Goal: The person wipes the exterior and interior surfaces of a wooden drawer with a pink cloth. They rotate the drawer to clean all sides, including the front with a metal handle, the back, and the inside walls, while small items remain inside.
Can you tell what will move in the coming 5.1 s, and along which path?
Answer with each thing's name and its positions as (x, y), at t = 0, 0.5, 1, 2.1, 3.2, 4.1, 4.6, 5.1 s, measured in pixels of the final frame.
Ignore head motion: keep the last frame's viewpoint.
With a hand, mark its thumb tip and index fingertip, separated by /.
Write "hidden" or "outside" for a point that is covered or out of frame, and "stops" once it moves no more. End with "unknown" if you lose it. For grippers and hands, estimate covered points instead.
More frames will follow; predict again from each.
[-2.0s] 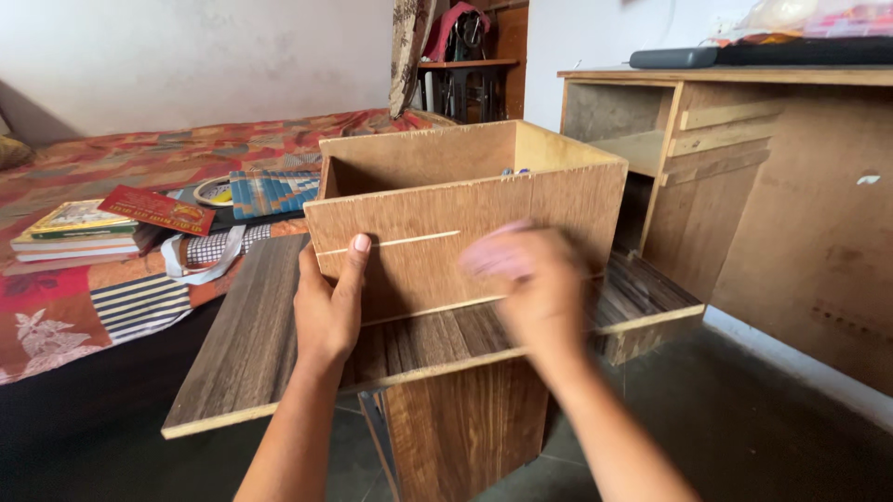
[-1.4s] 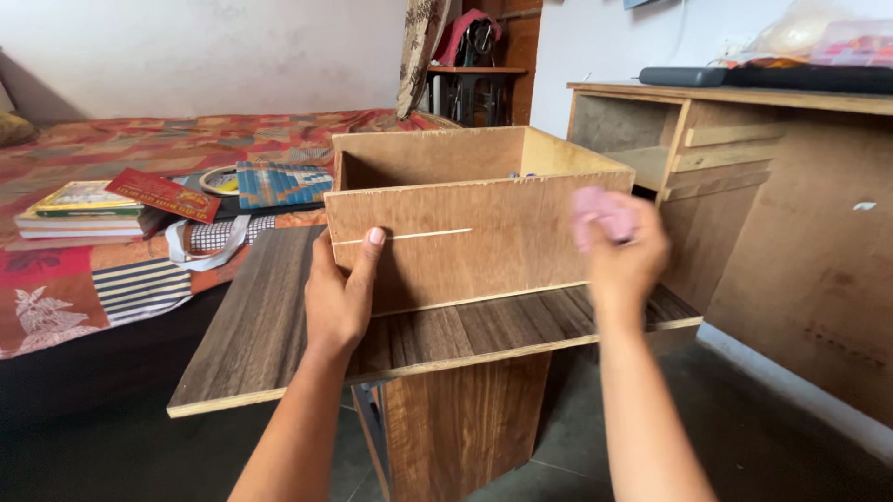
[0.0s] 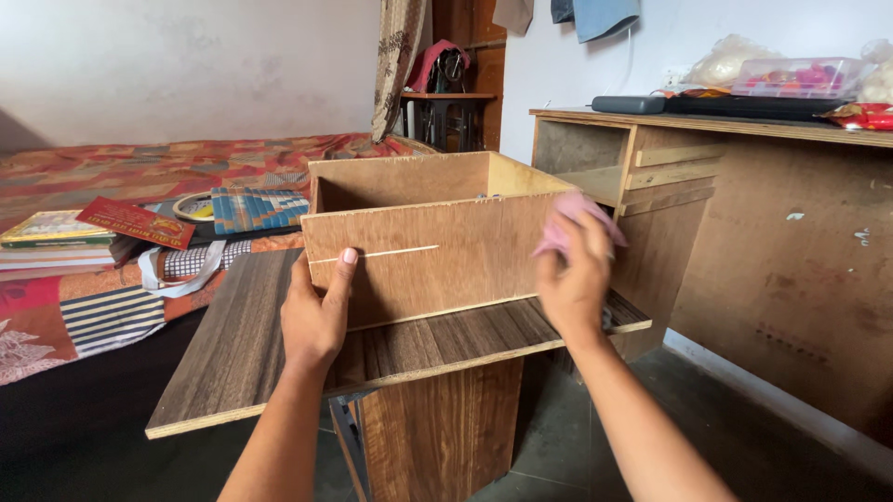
pink cloth: (578, 223) (541, 225) (491, 222) (340, 280) hidden (378, 321) (375, 309) (361, 293)
left hand: (351, 254)/(318, 247) (350, 254)/(319, 247) (345, 255)/(316, 254) (312, 245)/(293, 246) (335, 228)/(348, 200) (332, 239)/(324, 245) (450, 293)/(438, 210) (396, 317)/(385, 306)
right hand: (548, 242)/(552, 211) (540, 211)/(544, 209) (481, 225)/(483, 219) (452, 305)/(488, 211) (465, 300)/(481, 218) (465, 295)/(479, 219) (471, 307)/(481, 222) (476, 295)/(480, 223)

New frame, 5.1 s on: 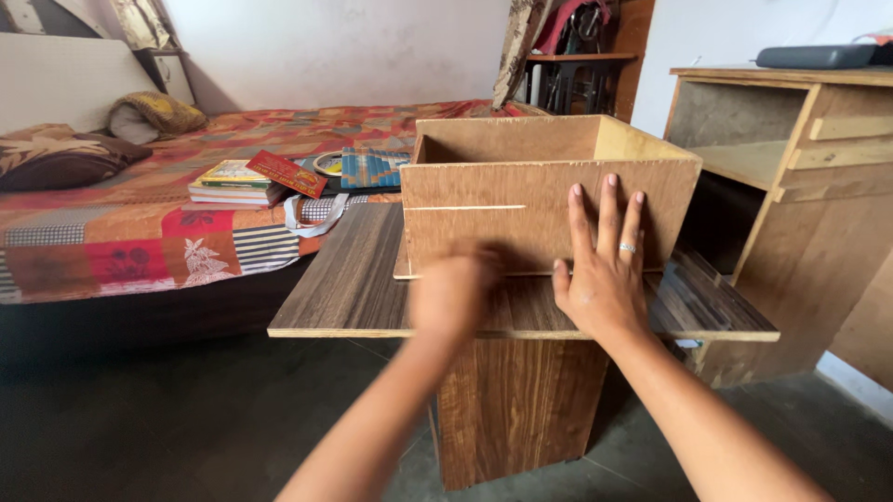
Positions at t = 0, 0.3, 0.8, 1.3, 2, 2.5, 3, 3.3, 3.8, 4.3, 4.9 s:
wooden drawer: (544, 198) (542, 200) (539, 197) (531, 191) (533, 193) (499, 193) stops
pink cloth: (444, 241) (438, 233) (430, 219) (411, 218) (522, 263) (517, 268) (448, 226) (589, 191) (557, 180) (512, 227) (423, 231)
left hand: (476, 272)/(468, 261) (520, 283)/(531, 271) (439, 239)/(413, 212) (408, 216)/(393, 210) (393, 254)/(382, 218) (412, 277)/(418, 269) (405, 260)/(416, 263) (403, 264)/(411, 267) (401, 264)/(405, 266) stops
right hand: (560, 264)/(577, 188) (574, 268)/(576, 187) (561, 268)/(569, 191) (558, 268)/(561, 197) (524, 283)/(527, 245) (540, 268)/(533, 258) (453, 247)/(458, 232) (593, 152)/(605, 150) (565, 154)/(570, 128) (521, 204)/(524, 196) (443, 252)/(438, 231)

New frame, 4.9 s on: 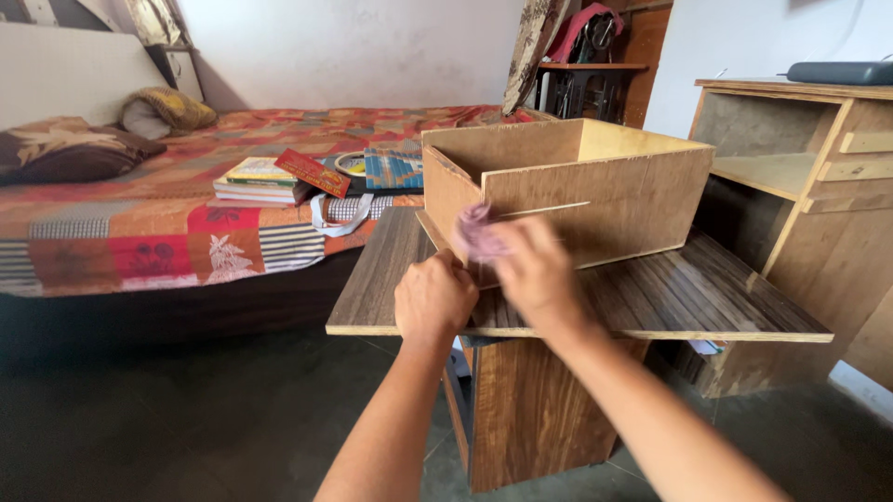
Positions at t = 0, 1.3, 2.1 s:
wooden drawer: (555, 195) (554, 198) (543, 220)
pink cloth: (479, 234) (607, 258) (652, 267)
left hand: (458, 270)/(454, 275) (521, 296)/(508, 286) (454, 248)/(424, 237)
right hand: (498, 255)/(495, 234) (621, 268)/(621, 252) (654, 291)/(659, 278)

